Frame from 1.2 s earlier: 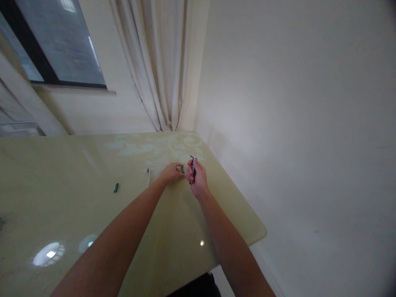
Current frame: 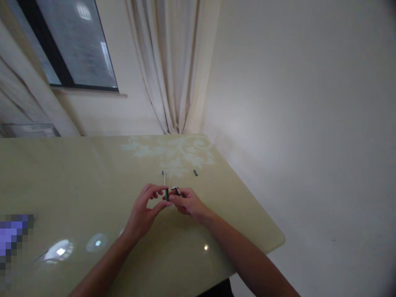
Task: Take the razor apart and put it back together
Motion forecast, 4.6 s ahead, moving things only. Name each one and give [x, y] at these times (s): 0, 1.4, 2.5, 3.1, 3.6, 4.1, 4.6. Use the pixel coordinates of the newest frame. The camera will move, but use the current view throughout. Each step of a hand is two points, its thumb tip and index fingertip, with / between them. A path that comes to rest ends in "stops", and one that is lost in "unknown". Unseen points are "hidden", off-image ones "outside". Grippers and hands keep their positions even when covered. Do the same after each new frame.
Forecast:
black and silver razor handle: [178, 192] [181, 208] [179, 199] [172, 198] stops
green razor cartridge: [167, 195] [169, 203] [164, 193] [164, 195] stops
left hand: [168, 199]/[165, 188] [168, 203]/[173, 201] [165, 197]/[168, 186] [165, 199]/[169, 188] stops
right hand: [170, 196]/[167, 199] [173, 210]/[167, 199] [175, 189]/[167, 202] [172, 196]/[176, 213] stops

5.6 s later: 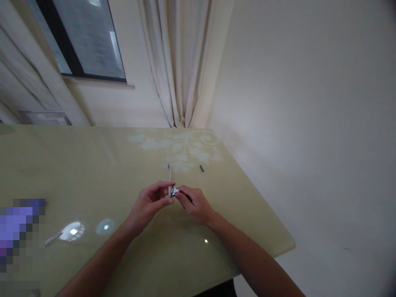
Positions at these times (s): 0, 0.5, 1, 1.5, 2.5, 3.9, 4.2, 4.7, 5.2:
black and silver razor handle: [183, 195] [184, 194] [184, 192] [193, 176] [213, 166] [215, 172] stops
green razor cartridge: [202, 168] [202, 168] [202, 168] [202, 168] [202, 168] [179, 181] [169, 178] [173, 181] [175, 184]
green razor cartridge: [171, 191] [170, 192] [172, 190] [183, 169] [208, 161] stops
white toothbrush: [170, 175] [170, 175] [170, 175] [170, 175] [167, 177] [214, 163] [188, 175] [181, 175] [184, 172]
left hand: [175, 199]/[174, 185] [175, 199]/[175, 184] [176, 197]/[175, 185] [173, 192]/[170, 181] [163, 186]/[159, 192] [181, 180]/[180, 174] [169, 183]/[167, 174] [173, 185]/[173, 174] [173, 188]/[174, 179]
right hand: [175, 195]/[172, 199] [175, 195]/[173, 200] [175, 194]/[172, 195] [187, 178]/[185, 177] [210, 166]/[211, 166] [210, 161]/[205, 176] [183, 177]/[180, 183] [173, 179]/[176, 182] [176, 182]/[178, 185]

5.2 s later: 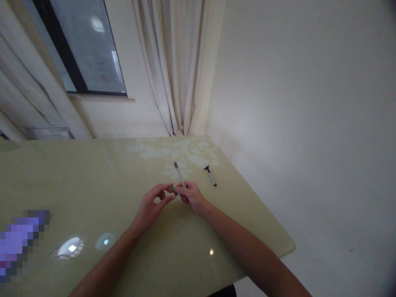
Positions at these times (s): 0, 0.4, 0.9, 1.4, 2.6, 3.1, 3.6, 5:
green razor cartridge: [174, 191] [177, 194] [176, 195] [162, 184] stops
white toothbrush: [181, 177] [181, 178] [179, 180] [177, 183] [174, 187] stops
left hand: [173, 195]/[173, 186] [175, 196]/[174, 190] [177, 198]/[177, 187] [165, 187]/[162, 179] stops
right hand: [175, 188]/[178, 191] [175, 188]/[178, 192] [171, 191]/[170, 193] [179, 184]/[177, 189] stops

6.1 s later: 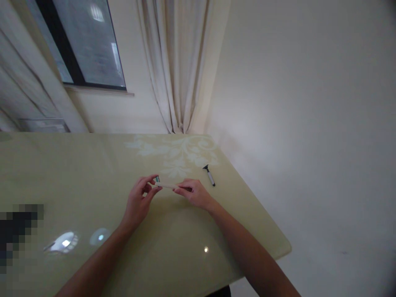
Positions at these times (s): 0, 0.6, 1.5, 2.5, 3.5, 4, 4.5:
white toothbrush: [172, 188] [172, 187] [174, 186] [177, 179] [175, 182] [176, 181] [172, 188]

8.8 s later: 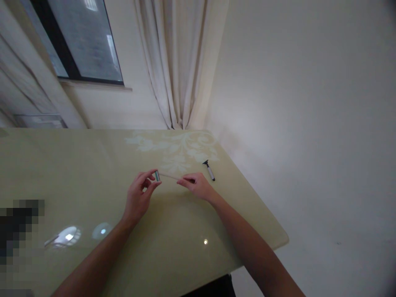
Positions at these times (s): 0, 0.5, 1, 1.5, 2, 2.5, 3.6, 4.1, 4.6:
white toothbrush: [175, 178] [173, 181] [174, 182] [174, 182] [174, 179] [176, 180] [176, 184] stops

